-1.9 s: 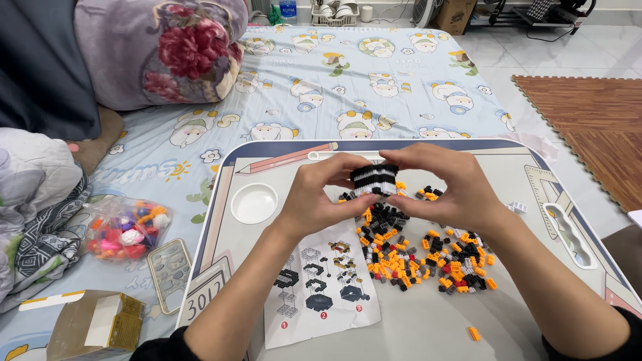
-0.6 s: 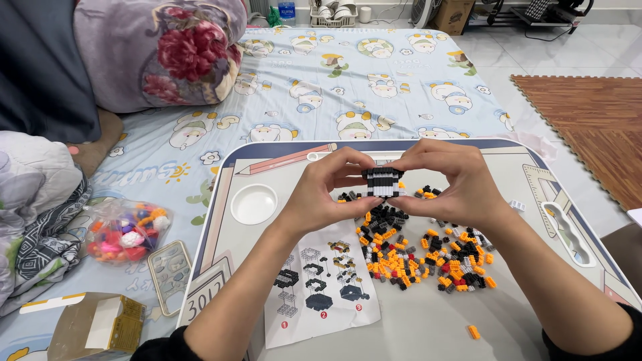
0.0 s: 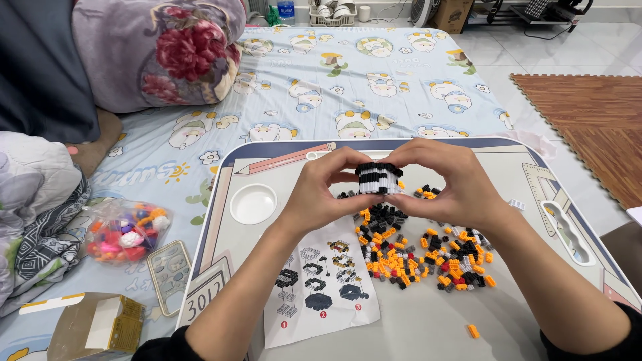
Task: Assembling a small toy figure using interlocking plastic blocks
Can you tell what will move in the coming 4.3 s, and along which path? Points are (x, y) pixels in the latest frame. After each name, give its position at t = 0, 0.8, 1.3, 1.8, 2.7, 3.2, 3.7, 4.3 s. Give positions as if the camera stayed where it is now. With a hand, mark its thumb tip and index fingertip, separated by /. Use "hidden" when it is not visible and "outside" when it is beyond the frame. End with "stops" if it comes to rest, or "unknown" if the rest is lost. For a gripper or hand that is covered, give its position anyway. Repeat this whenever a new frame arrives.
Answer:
black and white block figure: (378, 178) (381, 174) (379, 168) (378, 167) (381, 153) (378, 148) stops
left hand: (381, 201)/(375, 169) (382, 197)/(375, 158) (386, 192)/(374, 153) (387, 190)/(374, 151) (387, 171)/(385, 138) (383, 170)/(379, 136) stops
right hand: (389, 197)/(382, 168) (391, 191)/(392, 161) (381, 191)/(388, 170) (381, 180)/(387, 171) (388, 165)/(389, 136) (387, 162)/(385, 130) (387, 163)/(386, 124) (389, 162)/(391, 130)

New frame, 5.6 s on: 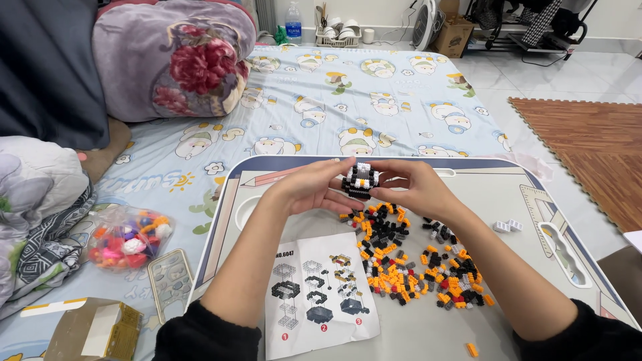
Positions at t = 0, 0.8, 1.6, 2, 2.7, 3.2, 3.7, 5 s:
black and white block figure: (359, 180) (323, 176) (315, 211) stops
left hand: (361, 159)/(358, 180) (331, 149)/(338, 166) (320, 224)/(332, 201) (314, 229)/(328, 205) (327, 201)/(336, 181) (308, 194)/(318, 182) (312, 188)/(318, 185) (339, 183)/(344, 182)
right hand: (371, 196)/(367, 164) (369, 199)/(365, 168) (377, 190)/(372, 163) (376, 187)/(369, 164) (383, 227)/(396, 229) (382, 279)/(381, 280) (376, 282)/(377, 280) (344, 225)/(340, 223)

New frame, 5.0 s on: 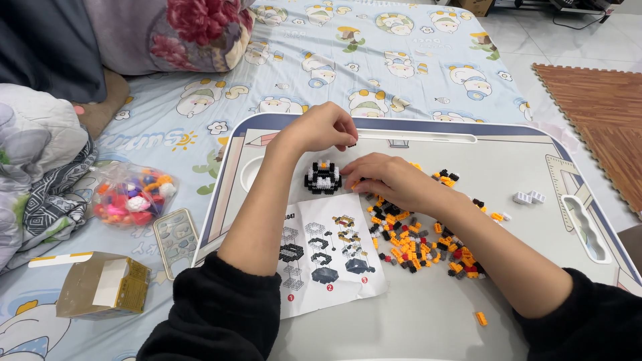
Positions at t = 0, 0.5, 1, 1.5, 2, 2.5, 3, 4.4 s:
small black block: (352, 144) (353, 146) (355, 151) (354, 169) (351, 173) stops
left hand: (349, 146)/(355, 144) (349, 149)/(354, 146) (348, 157)/(355, 148) (352, 171)/(356, 164) (348, 174)/(353, 165) (345, 171)/(347, 164) (332, 182)/(336, 174) (339, 181)/(347, 167)
right hand: (354, 190)/(349, 188) (363, 199)/(360, 199) (366, 202)/(361, 200) (367, 178)/(363, 169) (358, 179)/(356, 169) stops

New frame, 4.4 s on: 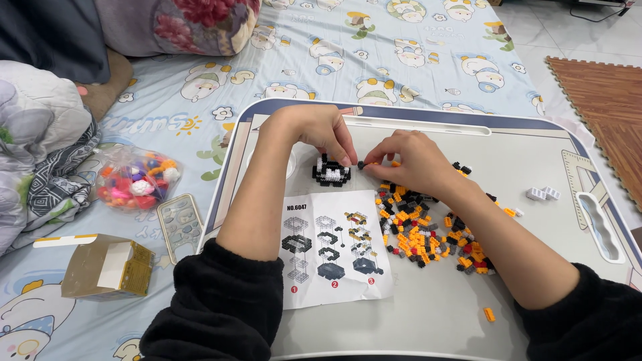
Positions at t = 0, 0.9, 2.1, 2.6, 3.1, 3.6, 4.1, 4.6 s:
small black block: (361, 164) (378, 132) (378, 132) (376, 137) (363, 172) (365, 173) (370, 155) (372, 142)
small orange block: hidden (385, 132) (386, 133) (386, 138) (375, 170) (377, 173) (381, 153) (379, 142)
left hand: (350, 168)/(358, 155) (376, 134)/(378, 130) (377, 133)/(375, 127) (373, 137)/(373, 132) (356, 170)/(361, 162) (356, 168)/(367, 163) (364, 163)/(373, 151) (373, 156)/(371, 152)
right hand: (369, 167)/(368, 160) (380, 136)/(381, 129) (380, 138)/(380, 130) (380, 142)/(379, 135) (370, 177)/(368, 170) (373, 178)/(372, 173) (377, 157)/(375, 149) (377, 147)/(374, 138)

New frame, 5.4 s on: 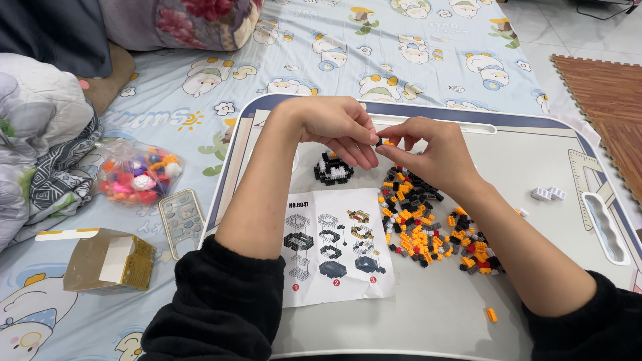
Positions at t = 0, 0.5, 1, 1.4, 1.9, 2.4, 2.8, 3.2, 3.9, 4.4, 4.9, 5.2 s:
small black block: (379, 141) (378, 125) (372, 125) (377, 125) (376, 142) (375, 146) (376, 144) (377, 142) (375, 148) (376, 150) (381, 128) (385, 121)
small orange block: (387, 142) (394, 134) (398, 125) (385, 119) (382, 134) (379, 139) (379, 138) (380, 137) (378, 143) (377, 146) hidden hidden
left hand: (377, 144)/(375, 153) (384, 128)/(373, 129) (375, 123)/(374, 128) (376, 135)/(374, 129) (373, 146)/(372, 142) (373, 150)/(370, 142) (374, 147)/(370, 139) (376, 145)/(371, 138) (369, 161)/(370, 155) (370, 163)/(372, 155) (375, 139)/(374, 139) (385, 134)/(381, 137)
right hand: (382, 149)/(381, 136) (388, 144)/(388, 127) (391, 135)/(396, 120) (385, 126)/(386, 115) (385, 133)/(380, 129) (384, 136)/(379, 135) (384, 136)/(379, 134) (383, 134)/(379, 131) (379, 140)/(377, 136) (379, 144)/(377, 138) (395, 133)/(390, 126) (385, 140)/(387, 124)

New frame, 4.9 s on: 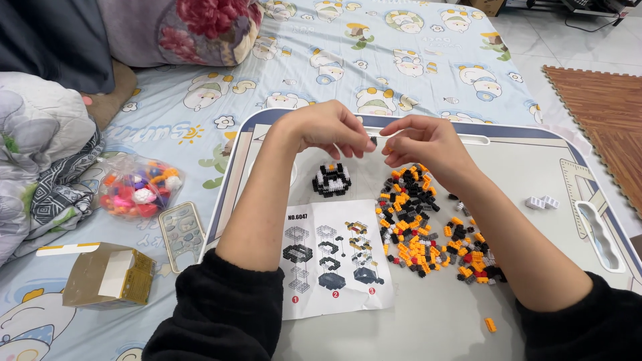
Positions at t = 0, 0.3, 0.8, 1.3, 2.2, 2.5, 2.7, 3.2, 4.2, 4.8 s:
small black block: (373, 141) (377, 134) (373, 150) (366, 173) (360, 180) stops
left hand: (368, 152)/(367, 152) (377, 147)/(374, 150) (373, 148)/(369, 153) (352, 151)/(350, 146) (346, 172)/(348, 163) stops
right hand: (388, 146)/(382, 139) (377, 152)/(380, 137) (376, 158)/(374, 143) (373, 177)/(369, 167) (363, 187)/(364, 176) stops

